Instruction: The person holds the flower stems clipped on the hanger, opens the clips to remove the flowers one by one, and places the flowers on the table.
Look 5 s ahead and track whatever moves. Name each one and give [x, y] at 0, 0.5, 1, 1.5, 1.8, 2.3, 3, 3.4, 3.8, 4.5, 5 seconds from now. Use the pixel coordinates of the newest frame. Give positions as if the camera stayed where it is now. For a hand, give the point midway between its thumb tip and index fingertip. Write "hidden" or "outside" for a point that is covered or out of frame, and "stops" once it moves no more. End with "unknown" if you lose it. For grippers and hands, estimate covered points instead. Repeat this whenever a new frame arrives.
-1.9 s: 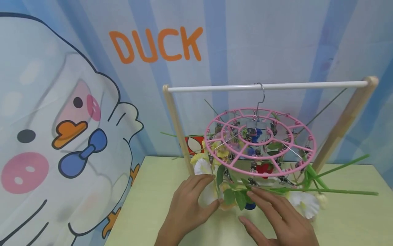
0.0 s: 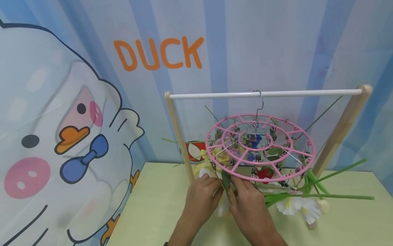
white artificial flower: [206, 174] [208, 178] [209, 183] [211, 186] [211, 186] [212, 192] [211, 196] [215, 200] [208, 203] [193, 201] [186, 187]
left hand: [220, 181] [220, 185] [223, 190] [226, 193] [226, 192] [227, 195] [228, 195] [226, 196] [227, 200] [207, 206] [188, 197]
right hand: [227, 177] [226, 177] [233, 182] [239, 184] [241, 186] [240, 187] [237, 188] [235, 189] [236, 186] stops

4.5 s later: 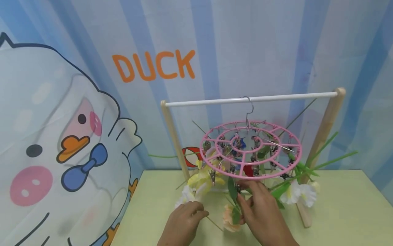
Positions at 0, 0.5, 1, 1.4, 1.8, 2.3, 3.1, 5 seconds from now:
white artificial flower: [187, 197] [181, 187] [171, 184] [160, 178] [154, 175] [155, 174] [152, 176] hidden
left hand: [204, 209] [185, 201] [173, 197] [165, 191] [160, 186] [159, 184] [154, 186] unknown
right hand: [232, 186] [230, 184] [230, 186] [232, 187] [236, 191] [252, 198] [272, 202] [262, 187]

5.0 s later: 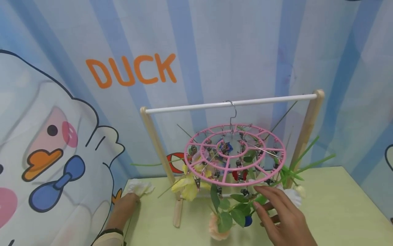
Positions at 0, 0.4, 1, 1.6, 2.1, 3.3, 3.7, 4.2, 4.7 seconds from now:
white artificial flower: hidden hidden [139, 186] [134, 194] stops

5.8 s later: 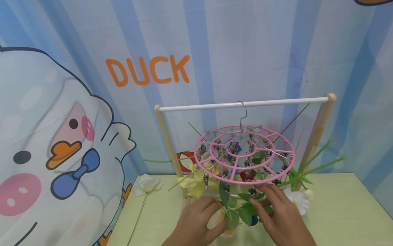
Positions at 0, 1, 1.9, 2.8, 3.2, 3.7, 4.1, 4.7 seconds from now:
peach rose with leafy stem: [232, 219] [238, 210] [239, 212] [234, 214] [234, 216] [230, 216] [221, 218] [196, 214]
left hand: [224, 208] [242, 196] [243, 197] [238, 200] [237, 203] [234, 205] [228, 209] [212, 208]

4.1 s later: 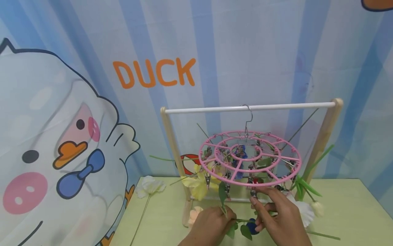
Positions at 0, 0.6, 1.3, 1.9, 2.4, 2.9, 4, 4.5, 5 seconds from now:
peach rose with leafy stem: [224, 221] [200, 217] [174, 201] [165, 195] [157, 188] [157, 183] [157, 175] [164, 177] [165, 180]
left hand: [232, 213] [215, 212] [195, 205] [184, 199] [173, 196] [167, 192] [165, 192] [165, 195] [164, 197]

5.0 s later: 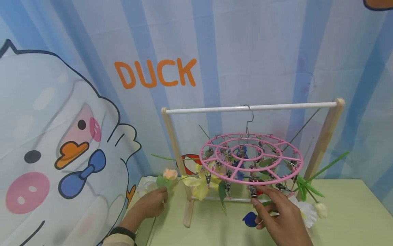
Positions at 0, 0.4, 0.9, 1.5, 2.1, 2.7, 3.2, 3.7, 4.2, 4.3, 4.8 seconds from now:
left hand: [165, 197] [165, 199] [166, 200] [167, 204] [169, 204] [175, 198] [182, 195] [192, 195] [195, 196] [196, 196] [205, 198]

